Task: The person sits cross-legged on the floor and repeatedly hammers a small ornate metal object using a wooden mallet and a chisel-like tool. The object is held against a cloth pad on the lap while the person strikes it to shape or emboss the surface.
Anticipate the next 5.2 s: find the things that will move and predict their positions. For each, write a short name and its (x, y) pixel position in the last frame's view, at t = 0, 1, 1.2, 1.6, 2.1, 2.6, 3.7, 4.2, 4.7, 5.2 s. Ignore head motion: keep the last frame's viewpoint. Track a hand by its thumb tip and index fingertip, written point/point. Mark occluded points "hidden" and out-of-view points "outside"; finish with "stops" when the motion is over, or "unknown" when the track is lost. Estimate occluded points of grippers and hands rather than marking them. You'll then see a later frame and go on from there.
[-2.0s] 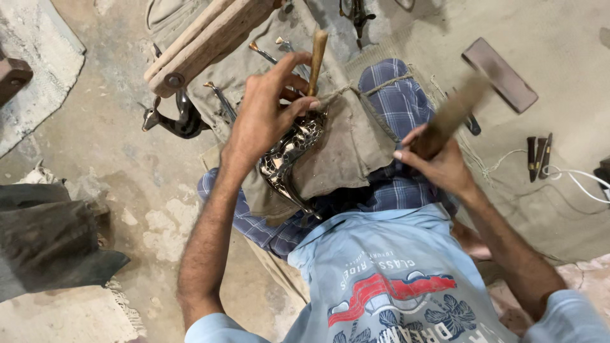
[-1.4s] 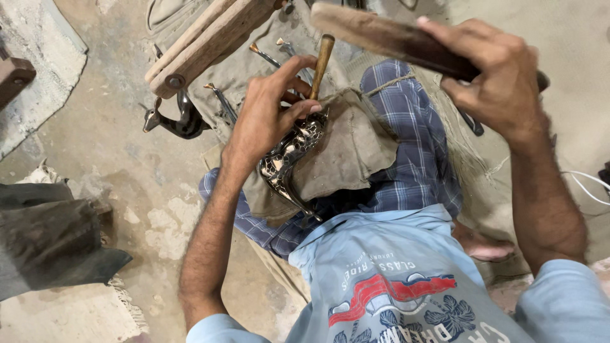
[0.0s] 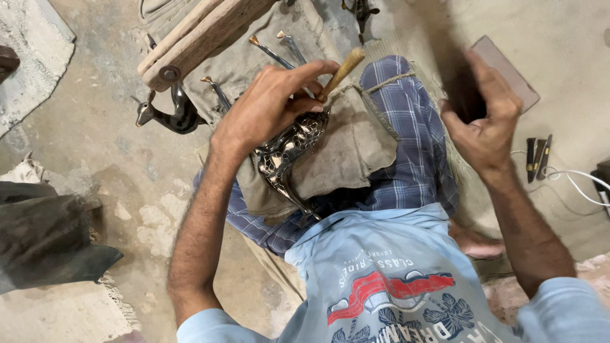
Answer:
long wooden mallet stick: (450, 65) (430, 96) (381, 67) (303, 70) (363, 61) (448, 116) (386, 103) (400, 108) (373, 111) (373, 112)
wooden-handled chisel: (340, 75) (267, 204) (263, 208) (265, 193) (286, 190) (228, 103) (313, 101) (314, 101) (311, 102) (308, 103)
left hand: (321, 104)/(339, 67) (292, 207)/(268, 194) (289, 203)/(259, 196) (292, 191)/(263, 183) (306, 195)/(284, 185) (255, 127)/(213, 88) (289, 114)/(309, 88) (288, 108)/(308, 90) (285, 108)/(306, 91) (285, 118)/(305, 88)
right hand: (453, 96)/(459, 53) (391, 125)/(399, 119) (370, 117)/(375, 111) (317, 126)/(297, 99) (360, 124)/(348, 106) (383, 152)/(393, 148) (373, 165)/(386, 133) (373, 166)/(391, 138) stops

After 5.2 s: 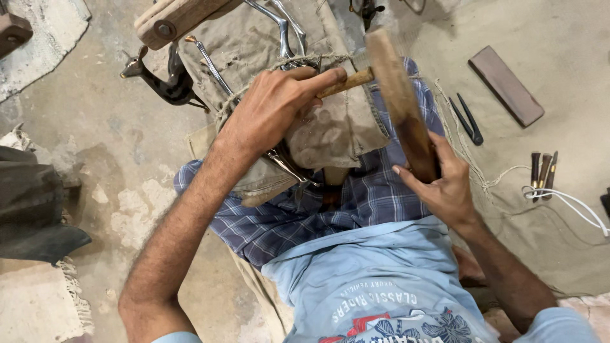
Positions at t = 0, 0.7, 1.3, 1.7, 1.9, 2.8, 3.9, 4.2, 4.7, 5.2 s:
long wooden mallet stick: (403, 109) (413, 122) (451, 128) (436, 151) (400, 154) (402, 140) (460, 56) (464, 43) (365, 101) (375, 84)
wooden-handled chisel: (342, 86) (348, 90) (346, 93) (349, 98) (348, 95) (351, 97) (314, 79) (300, 82) (300, 87) (300, 92)
left hand: (314, 101)/(341, 69) (316, 102)/(344, 75) (316, 96)/(343, 81) (318, 96)/(347, 85) (319, 99)/(348, 81) (319, 94)/(348, 81) (306, 104)/(305, 64) (294, 103)/(288, 70) (290, 115)/(290, 104) (298, 106)/(289, 81)
right hand: (396, 169)/(416, 136) (397, 176)/(418, 147) (391, 180)/(418, 148) (384, 192)/(401, 166) (379, 197)/(392, 177) (380, 191)/(395, 171) (435, 122)/(464, 68) (445, 100)/(455, 57) (429, 101)/(421, 69) (431, 105)/(419, 69)

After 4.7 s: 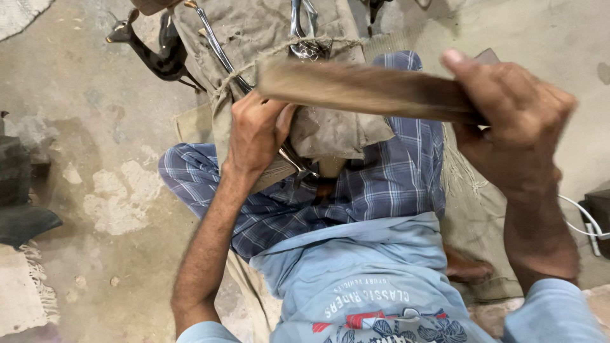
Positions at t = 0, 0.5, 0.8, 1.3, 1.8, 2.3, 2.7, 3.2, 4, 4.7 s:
long wooden mallet stick: (386, 92) (394, 76) (458, 79) (477, 88) (475, 123) (421, 133) (420, 158) (409, 136) (383, 39) (352, 48)
wooden-handled chisel: (315, 71) (312, 76) (339, 67) (354, 83) (359, 96) (360, 91) (360, 104) (359, 97) (307, 68) (283, 80)
left hand: (298, 100)/(299, 89) (308, 91)/(302, 63) (320, 95)/(336, 56) (313, 92)/(349, 68) (321, 94)/(363, 79) (327, 92)/(363, 73) (328, 96)/(367, 85) (324, 91)/(362, 79) (301, 92)/(296, 55) (295, 96)/(272, 65)
right hand: (448, 98)/(454, 64) (447, 104)/(446, 64) (424, 141)/(454, 103) (404, 164)/(439, 135) (394, 178)/(427, 151) (382, 192)/(425, 154) (379, 192)/(419, 162) (384, 190)/(411, 167) (449, 85)/(437, 20) (411, 84)/outside

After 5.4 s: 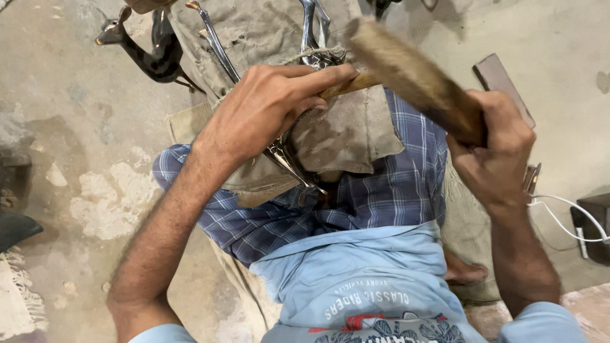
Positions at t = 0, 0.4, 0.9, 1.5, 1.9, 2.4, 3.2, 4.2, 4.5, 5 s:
long wooden mallet stick: (424, 86) (516, 101) (439, 109) (516, 139) (467, 61) (397, 6) (357, 30) (450, 70) (417, 105) (419, 76)
wooden-handled chisel: (349, 86) (364, 97) (365, 89) (365, 111) (348, 80) (302, 59) (275, 75) (348, 83) (354, 106) (348, 76)
left hand: (325, 106)/(352, 64) (323, 99)/(365, 76) (335, 103)/(370, 73) (321, 100)/(369, 88) (317, 101)/(347, 65) (299, 88)/(292, 45) (291, 90)/(260, 59) (314, 102)/(342, 67) (312, 100)/(355, 91) (321, 101)/(351, 54)
right hand: (447, 133)/(466, 105) (421, 138)/(438, 123) (416, 135)/(436, 122) (415, 131)/(434, 116) (423, 107)/(453, 78) (458, 37)/outside (472, 52)/(443, 2) (449, 92)/(463, 71) (434, 110)/(450, 101) (433, 112)/(440, 75)

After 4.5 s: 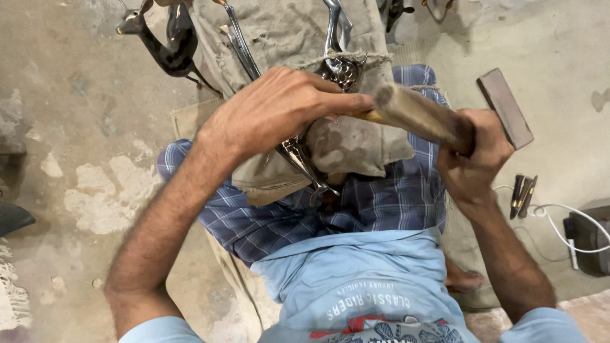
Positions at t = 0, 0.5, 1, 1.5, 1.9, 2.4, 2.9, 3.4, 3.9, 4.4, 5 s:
long wooden mallet stick: (427, 118) (430, 89) (435, 120) (441, 101) (553, 34) outside (379, 6) (482, 23) (439, 82) (475, 59) (477, 103)
wooden-handled chisel: (370, 115) (368, 86) (367, 110) (370, 104) (357, 75) (300, 57) (296, 64) (350, 75) (362, 98) (367, 76) (373, 111)
left hand: (328, 106)/(372, 100) (338, 108)/(373, 64) (327, 101)/(374, 90) (333, 100)/(371, 90) (325, 103)/(350, 63) (313, 87)/(290, 43) (312, 89)/(290, 52) (330, 106)/(344, 60) (320, 103)/(367, 82) (338, 104)/(366, 59) (334, 105)/(374, 91)
right hand: (443, 124)/(461, 116) (442, 126)/(452, 90) (441, 126)/(460, 111) (453, 110)/(467, 92) (484, 66)/(527, 21) (496, 14)/outside (472, 12)/outside (507, 56)/(526, 15) (486, 78)/(500, 53) (493, 96)/(500, 72) (494, 83)/(502, 76)

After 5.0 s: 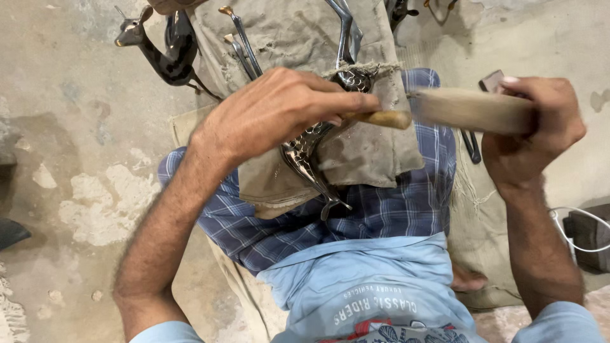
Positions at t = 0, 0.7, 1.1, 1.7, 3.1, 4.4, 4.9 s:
long wooden mallet stick: (477, 111) (455, 52) (531, 16) hidden (559, 19) (530, 21) (577, 35)
wooden-handled chisel: (375, 118) (358, 79) (332, 63) (293, 59) (336, 73) (325, 63) (283, 58)
left hand: (336, 111)/(376, 98) (332, 108)/(354, 62) (321, 99)/(323, 50) (313, 92)/(282, 48) (322, 105)/(330, 58) (321, 99)/(320, 48) (298, 81)/(282, 41)
right hand: (493, 91)/(502, 84) (498, 71)/(515, 46) (506, 41)/(515, 21) (494, 25)/(498, 2) (532, 37)/(538, 7) (524, 50)/(529, 27) (511, 71)/(537, 47)

